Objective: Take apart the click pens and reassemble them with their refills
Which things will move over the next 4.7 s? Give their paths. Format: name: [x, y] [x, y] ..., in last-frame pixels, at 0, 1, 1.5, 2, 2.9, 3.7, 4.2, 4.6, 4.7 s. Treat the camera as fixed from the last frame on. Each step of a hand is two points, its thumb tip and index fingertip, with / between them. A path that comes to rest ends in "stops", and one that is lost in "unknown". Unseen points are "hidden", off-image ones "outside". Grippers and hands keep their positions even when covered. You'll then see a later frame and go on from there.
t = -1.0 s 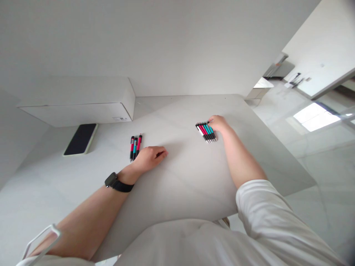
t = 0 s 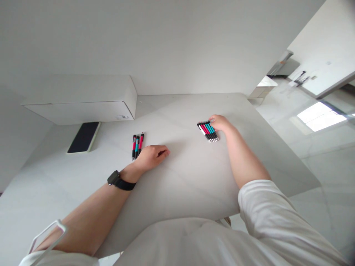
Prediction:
red click pen barrel: [141, 140] [141, 140] [142, 136] [152, 137] [171, 140] stops
black pen grip section: [140, 150] [140, 150] hidden hidden [159, 142] stops
left hand: [168, 152]/[167, 155] [167, 148]/[168, 147] [161, 146]/[162, 139] [156, 149]/[167, 141] [163, 144]/[163, 143] [164, 144]/[164, 141] [163, 143]/[163, 143] stops
right hand: [210, 127]/[208, 121] [209, 120]/[208, 116] [183, 134]/[180, 134] [179, 141]/[174, 139] [178, 139]/[176, 139] stops

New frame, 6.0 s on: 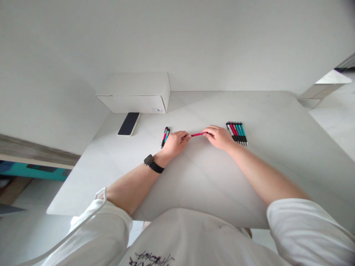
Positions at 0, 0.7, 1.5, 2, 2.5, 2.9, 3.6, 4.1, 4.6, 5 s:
red click pen barrel: [199, 134] [199, 135] [199, 135] [199, 135] [203, 131] [206, 130] [203, 136] [203, 133] [207, 128] [199, 135]
right hand: [205, 134]/[202, 134] [204, 136]/[201, 135] [204, 136]/[200, 135] [204, 135]/[201, 134] [208, 128]/[205, 129] [211, 127]/[208, 129] [208, 131]/[204, 133] [208, 129]/[205, 131] [214, 122]/[211, 126] [204, 134]/[205, 132]

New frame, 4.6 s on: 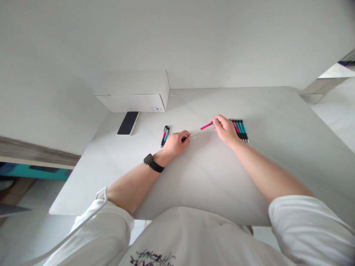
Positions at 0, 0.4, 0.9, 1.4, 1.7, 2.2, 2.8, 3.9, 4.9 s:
red click pen barrel: [207, 126] [199, 133] [202, 133] [202, 135] [201, 135] [201, 134] [206, 137] stops
left hand: [188, 138]/[190, 137] [188, 136]/[190, 135] [189, 138]/[192, 136] [189, 140]/[191, 135] [188, 139]/[191, 137] [188, 138]/[194, 136] [188, 138]/[191, 134] [187, 136]/[190, 131] [187, 135]/[189, 129]
right hand: [214, 120]/[211, 124] [204, 132]/[205, 130] [207, 131]/[206, 129] [208, 132]/[206, 131] [207, 132]/[205, 131] [206, 131]/[204, 130] [206, 130]/[204, 130] [205, 139]/[202, 135] [205, 136]/[204, 138]

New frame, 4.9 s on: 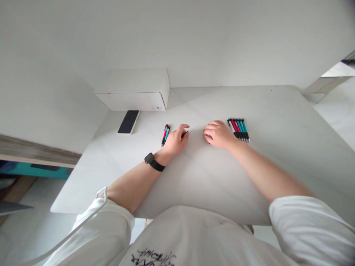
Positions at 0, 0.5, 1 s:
thin white pen refill: [193, 131] [199, 129] [203, 124]
right hand: [205, 135]/[204, 137] [204, 130]/[204, 125] [212, 120]/[214, 118]

